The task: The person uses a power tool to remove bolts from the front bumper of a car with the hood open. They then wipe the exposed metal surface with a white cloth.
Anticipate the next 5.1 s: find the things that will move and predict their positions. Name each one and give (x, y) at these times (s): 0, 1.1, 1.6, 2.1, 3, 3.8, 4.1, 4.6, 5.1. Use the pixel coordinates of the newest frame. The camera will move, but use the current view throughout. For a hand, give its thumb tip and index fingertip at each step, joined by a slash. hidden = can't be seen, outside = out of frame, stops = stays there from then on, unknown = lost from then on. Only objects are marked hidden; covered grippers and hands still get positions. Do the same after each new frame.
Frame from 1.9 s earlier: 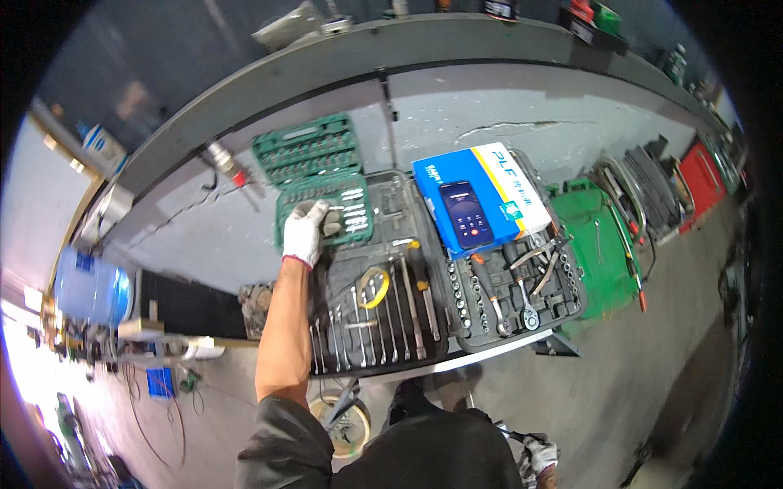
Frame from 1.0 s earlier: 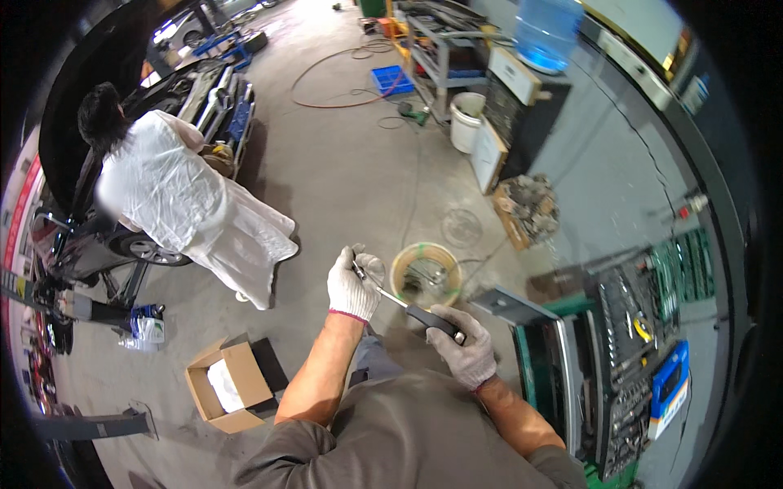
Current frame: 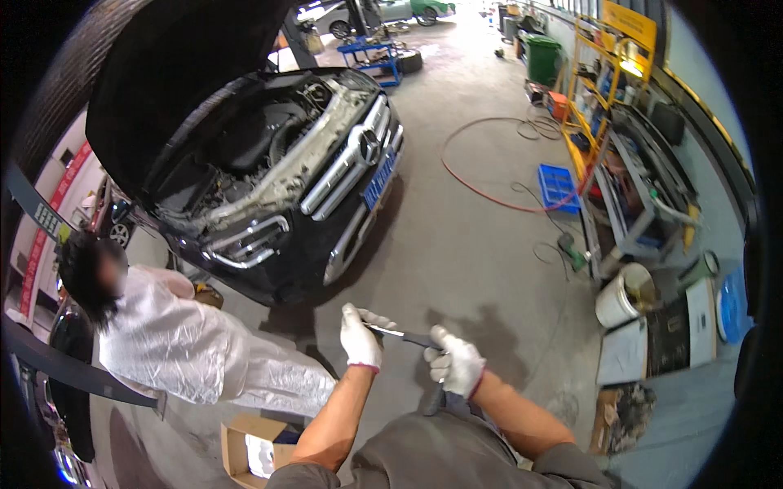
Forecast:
ratchet wrench with black-handled extension: (420, 341) (339, 160) (292, 181) (296, 170) (276, 180) (283, 172) (294, 164) stops
left hand: (346, 305)/(365, 311) (316, 186)/(325, 189) (297, 202)/(293, 204) (303, 204)/(300, 205) (292, 170)/(283, 173) (291, 177)/(284, 176) (301, 162)/(293, 164) stops
right hand: (438, 332)/(429, 340) (333, 153)/(338, 151) (283, 173)/(282, 174) (285, 182)/(287, 185) (268, 182)/(259, 184) (270, 164)/(262, 163) (294, 168)/(277, 171) (298, 162)/(282, 163) (295, 161)/(282, 159)

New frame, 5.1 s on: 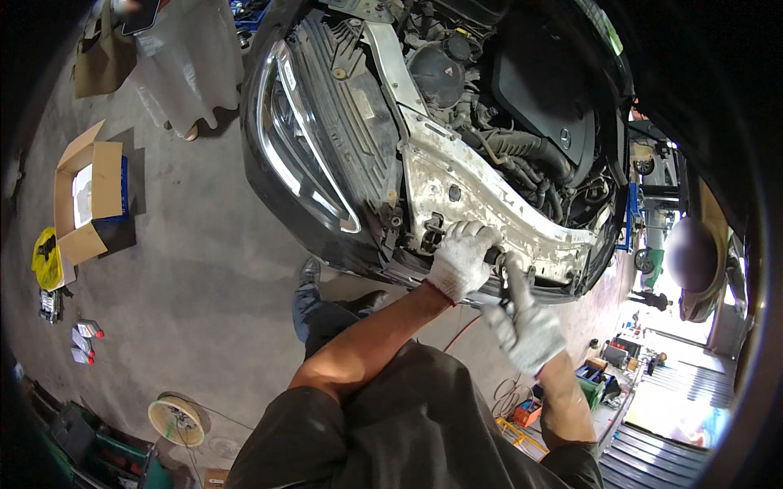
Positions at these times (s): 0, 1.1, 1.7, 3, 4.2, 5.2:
left hand: (490, 258)/(493, 240) (485, 266)/(490, 249) (493, 260)/(493, 246) (488, 273)/(490, 250) (489, 274)/(488, 252) (488, 266)/(491, 248)
right hand: (494, 307)/(512, 253) (533, 243)/(572, 220) (498, 278)/(497, 271) (498, 280)/(500, 267) (498, 274)/(509, 262) (474, 267)/(475, 278)

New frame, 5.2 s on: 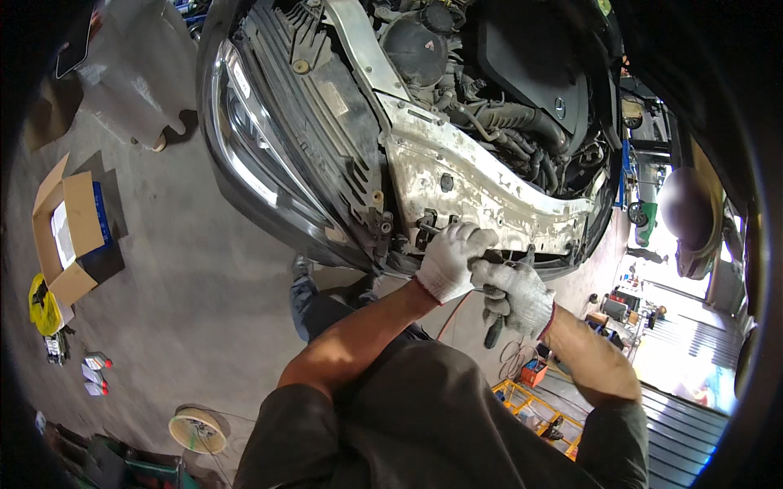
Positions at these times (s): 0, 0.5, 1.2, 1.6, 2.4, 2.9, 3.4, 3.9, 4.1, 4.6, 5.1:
ratchet wrench with black-handled extension: (492, 275) (487, 270) (487, 273) (483, 270) (482, 265) (490, 270) (496, 297) (495, 296) (499, 293) (496, 306) (501, 277)
left hand: (488, 262)/(489, 243) (479, 257)/(485, 242) (478, 263)/(485, 245) (479, 257)/(482, 243) (475, 250)/(477, 234) (480, 260)/(481, 240) (484, 287)/(494, 270) (481, 283)/(492, 265) (491, 290)/(502, 265) (490, 294)/(499, 277) (485, 294)/(488, 285)
right hand: (475, 274)/(475, 281) (477, 281)/(485, 270) (481, 282)/(474, 286) (480, 275)/(468, 276) (471, 276)/(478, 257) (485, 281)/(484, 256) (494, 308)/(498, 284) (487, 305)/(492, 285) (482, 291)/(485, 285) (484, 328)/(473, 336) (504, 313)/(488, 264)

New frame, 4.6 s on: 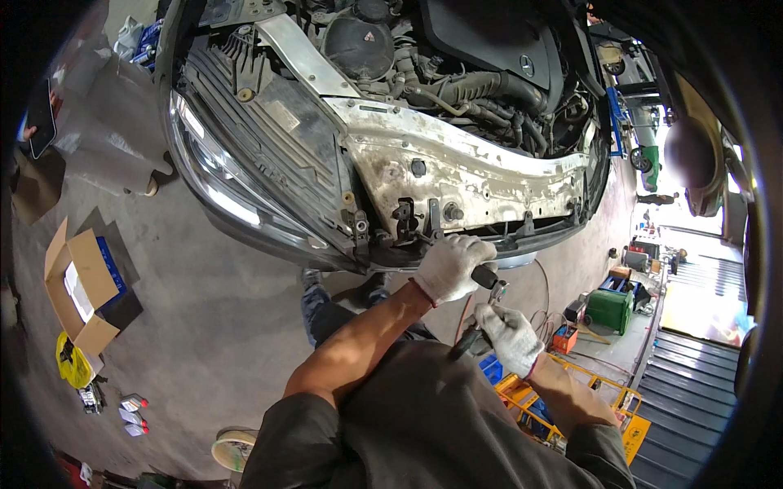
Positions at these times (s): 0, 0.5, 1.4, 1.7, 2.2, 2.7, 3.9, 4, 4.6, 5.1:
ratchet wrench with black-handled extension: (492, 285) (486, 256) (490, 280) (448, 257) (458, 268) (454, 277) (468, 264) (465, 280) (477, 280) (484, 275)
left hand: (484, 273)/(490, 255) (477, 275)/(478, 265) (479, 270)/(491, 256) (449, 272)/(456, 254) (456, 273)/(458, 257) (453, 261)/(450, 249) (437, 252)/(453, 239) (450, 263)/(467, 239) (479, 276)/(489, 256) (482, 276)/(485, 248)
right hand: (480, 309)/(473, 319) (487, 293)/(467, 245) (506, 349)/(507, 342) (464, 296)/(447, 264) (454, 323)/(441, 301) (441, 338)/(435, 319) (477, 295)/(483, 298) (455, 297)/(450, 314) (482, 288)/(488, 278) (464, 286)/(481, 291)

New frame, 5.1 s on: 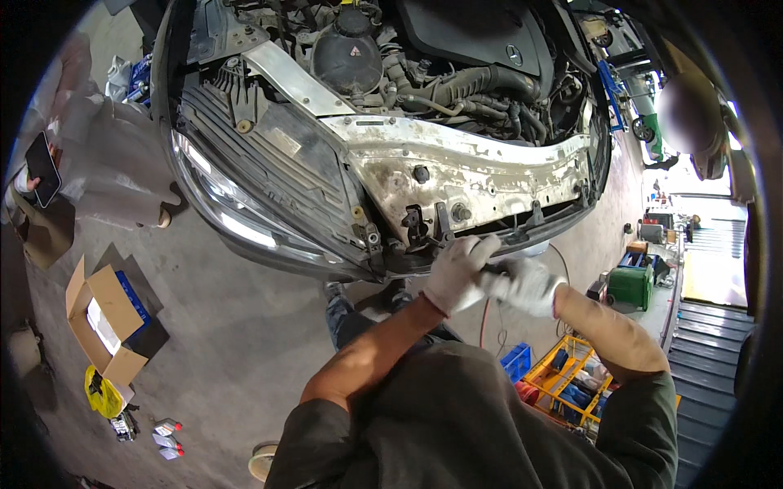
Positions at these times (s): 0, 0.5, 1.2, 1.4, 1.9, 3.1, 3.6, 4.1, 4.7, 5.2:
ratchet wrench with black-handled extension: (495, 270) (498, 272) (486, 275) (479, 267) (500, 273) (485, 273) (484, 260) (486, 257) (489, 271) (475, 270)
left hand: (494, 271)/(493, 244) (495, 269)/(495, 247) (483, 270)/(486, 250) (472, 275)/(480, 252) (492, 281)/(496, 249) (481, 270)/(484, 250) (477, 269)/(479, 248) (484, 265)/(488, 237) (484, 267)/(491, 246) (477, 260)/(481, 244)
right hand: (476, 284)/(495, 287) (483, 292)/(484, 291) (485, 296)/(484, 294) (480, 281)/(484, 267) (486, 281)/(480, 289) (483, 287)/(489, 276) (493, 264)/(492, 245) (479, 277)/(483, 276) (482, 281)/(489, 256) (488, 279)/(485, 266)

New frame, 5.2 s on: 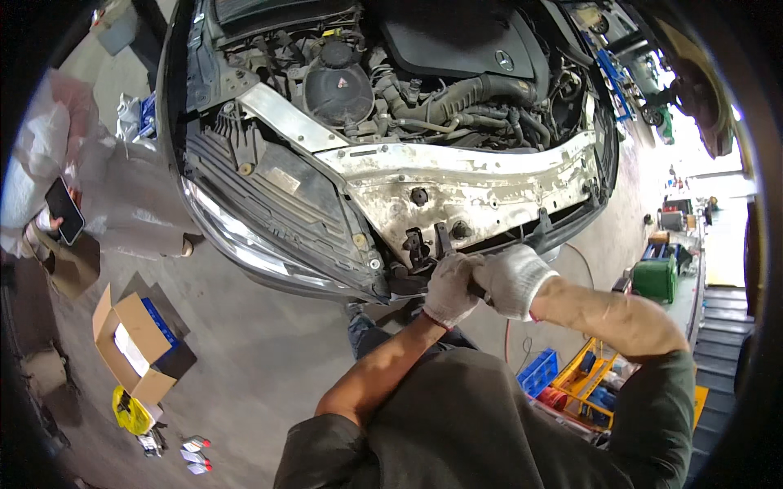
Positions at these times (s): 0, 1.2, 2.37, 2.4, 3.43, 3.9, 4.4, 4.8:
ratchet wrench with black-handled extension: (477, 287) (442, 269) (603, 311) (617, 305) (622, 197) (622, 192) (630, 202) (629, 200)
left hand: (479, 277)/(482, 261) (423, 272)/(428, 258) (583, 295)/(588, 284) (585, 290)/(591, 277) (586, 197)/(580, 176) (584, 198)/(580, 177) (621, 205)/(625, 191) (623, 214)/(621, 201)
right hand: (490, 296)/(487, 283) (459, 301)/(444, 282) (614, 316)/(612, 304) (618, 311)/(617, 299) (623, 204)/(620, 197) (623, 201)/(623, 201) (637, 224)/(638, 206) (636, 188)/(636, 166)

